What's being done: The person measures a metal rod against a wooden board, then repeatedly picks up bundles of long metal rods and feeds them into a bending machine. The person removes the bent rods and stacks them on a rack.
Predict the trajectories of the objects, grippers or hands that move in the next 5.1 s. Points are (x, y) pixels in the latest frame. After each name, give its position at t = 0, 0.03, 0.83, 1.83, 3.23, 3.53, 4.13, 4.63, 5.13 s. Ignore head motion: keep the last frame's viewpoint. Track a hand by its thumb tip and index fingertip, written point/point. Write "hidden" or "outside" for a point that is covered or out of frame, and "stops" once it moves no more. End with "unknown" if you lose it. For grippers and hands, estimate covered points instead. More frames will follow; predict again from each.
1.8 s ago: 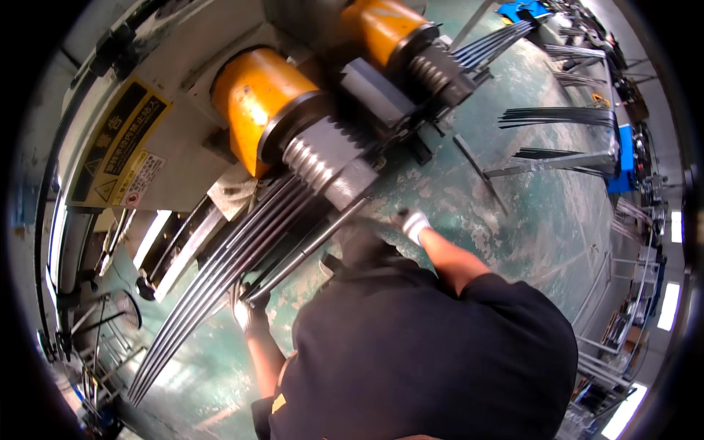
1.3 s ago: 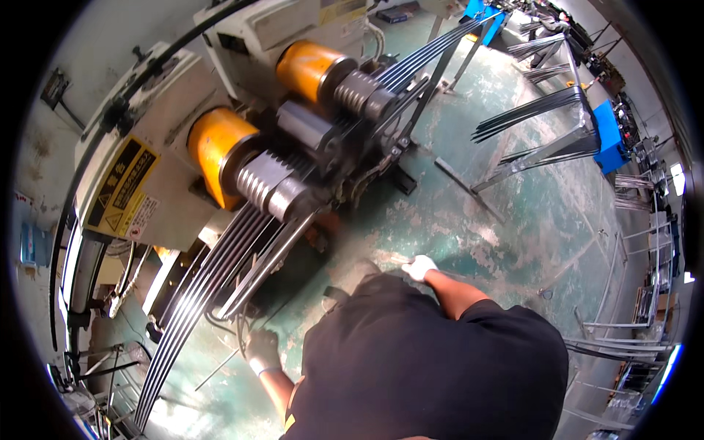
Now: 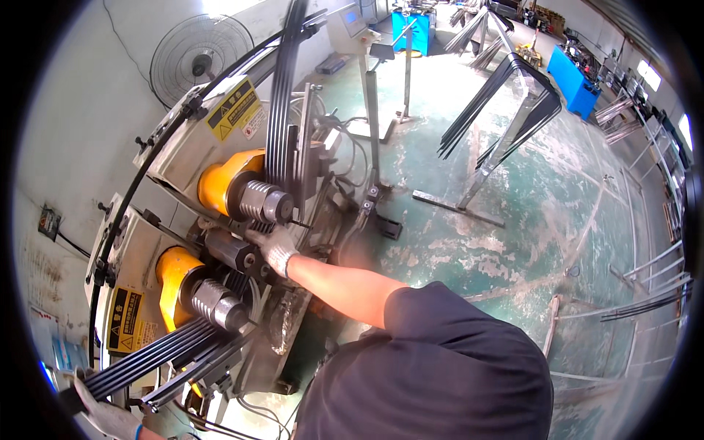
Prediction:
bundle of dark metal rods: (251, 280) (251, 281) (260, 273) (253, 263) (253, 275) (250, 280) (356, 257) (539, 129) (529, 82)
left hand: (79, 385)/(76, 371) (80, 382)/(72, 367) (80, 251)/(74, 243) (79, 253)/(71, 244) (85, 294)/(77, 277) (83, 300)/(85, 293) outside/(122, 419) (424, 281)/(427, 269) (476, 197)/(469, 195)
right hand: (247, 232)/(257, 223) (247, 235)/(254, 225) (260, 236)/(252, 232) (265, 240)/(250, 233) (258, 246)/(260, 246) (256, 247)/(259, 243) (340, 245)/(339, 244) (534, 113)/(536, 117) (532, 83)/(532, 82)

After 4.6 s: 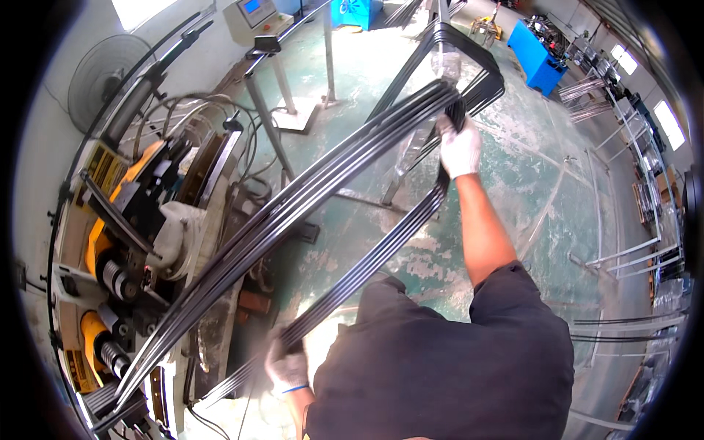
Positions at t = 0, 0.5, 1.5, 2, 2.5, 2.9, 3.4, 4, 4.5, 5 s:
bundle of dark metal rods: (449, 137) (465, 57) hidden hidden hidden hidden hidden hidden hidden hidden
left hand: (275, 342)/(279, 329) (344, 239)/(338, 234) outside outside outside outside outside outside outside unknown
right hand: (438, 115)/(446, 119) (463, 63)/(465, 62) (277, 427)/(264, 423) unknown

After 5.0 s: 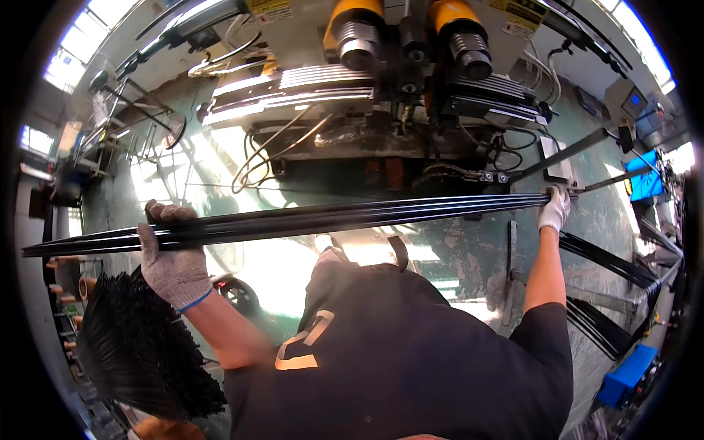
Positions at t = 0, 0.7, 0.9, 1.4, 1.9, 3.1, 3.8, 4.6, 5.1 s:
bundle of dark metal rods: (297, 222) (342, 135) (368, 124) (352, 108) (341, 109) (364, 124) (233, 94) (243, 76) (345, 108)
left hand: (144, 223)/(151, 205) (168, 115)/(175, 107) (180, 109)/(186, 107) (235, 96)/(240, 98) (222, 96)/(227, 92) (228, 93)/(244, 89) (134, 145)/(140, 141) (122, 141)/(136, 131) (186, 162)/(199, 165)
right hand: (548, 197)/(552, 193) (459, 124)/(459, 114) (445, 106)/(447, 95) (426, 86)/(428, 86) (430, 81)/(428, 83) (441, 132)/(443, 122) (387, 206)/(382, 212) (380, 191)/(379, 196) (388, 216)/(393, 220)

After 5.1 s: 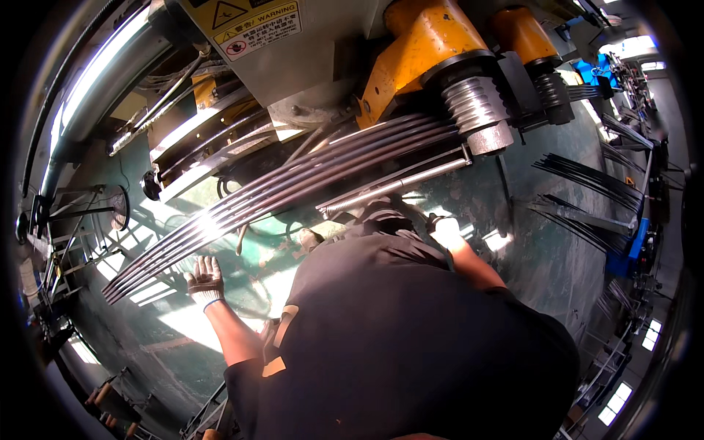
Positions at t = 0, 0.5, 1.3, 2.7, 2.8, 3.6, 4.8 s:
bundle of dark metal rods: (385, 143) (385, 143) (385, 143) (484, 122) (487, 124) (545, 156) (489, 124)
left hand: (184, 273)/(196, 262) (281, 223)/(281, 214) (279, 223)/(285, 216) unknown
right hand: (426, 219)/(430, 219) (440, 177)/(437, 179) (456, 219)/(456, 220) (486, 82)/(481, 77) (489, 85)/(484, 78) (510, 105)/(505, 107) unknown

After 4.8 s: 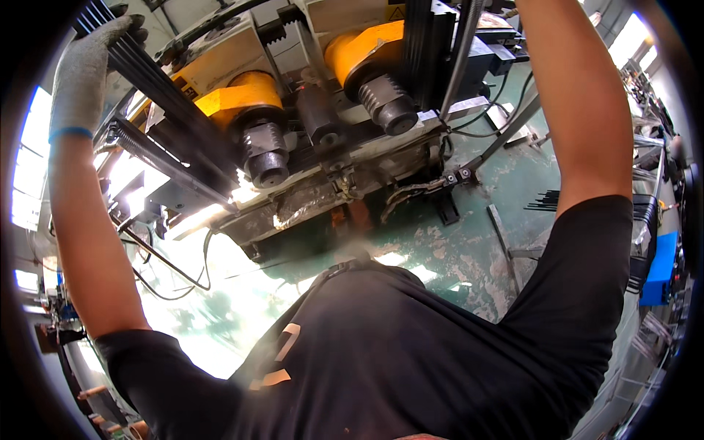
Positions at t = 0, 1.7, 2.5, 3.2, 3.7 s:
bundle of dark metal rods: (328, 159) (381, 245) (442, 329) (416, 342) (418, 355)
left hand: (123, 21)/(134, 21) (112, 205)/(122, 170) (403, 347)/(399, 342) (387, 376)/(382, 371) (383, 403)/(379, 396)
right hand: outside (493, 76)/(511, 100) (483, 310)/(484, 307) (458, 340)/(457, 335) (471, 368)/(474, 357)

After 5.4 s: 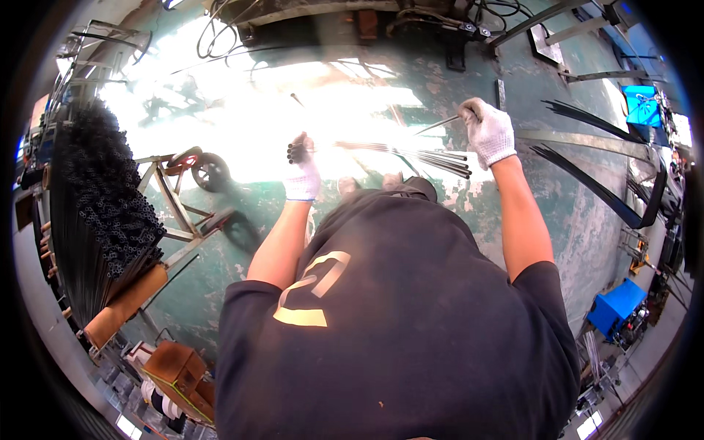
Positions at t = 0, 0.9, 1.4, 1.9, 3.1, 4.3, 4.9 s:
bundle of dark metal rods: (361, 146) (366, 148) (387, 148) (370, 145) (376, 144) (380, 153) (369, 147)
single bent metal rod: (429, 128) (385, 115) hidden hidden hidden hidden hidden
left hand: (308, 141)/(303, 136) (306, 143)/(302, 138) (307, 152)/(308, 150) (309, 144)/(306, 138) (307, 138)/(304, 133) (311, 147)/(307, 137) (302, 141)/(297, 133)
right hand: (465, 110)/(467, 108) (378, 95)/(390, 93) (297, 161)/(303, 151) (396, 128)/(400, 107) (452, 165)/(456, 143) (445, 156)/(448, 152) (435, 154)/(439, 147)

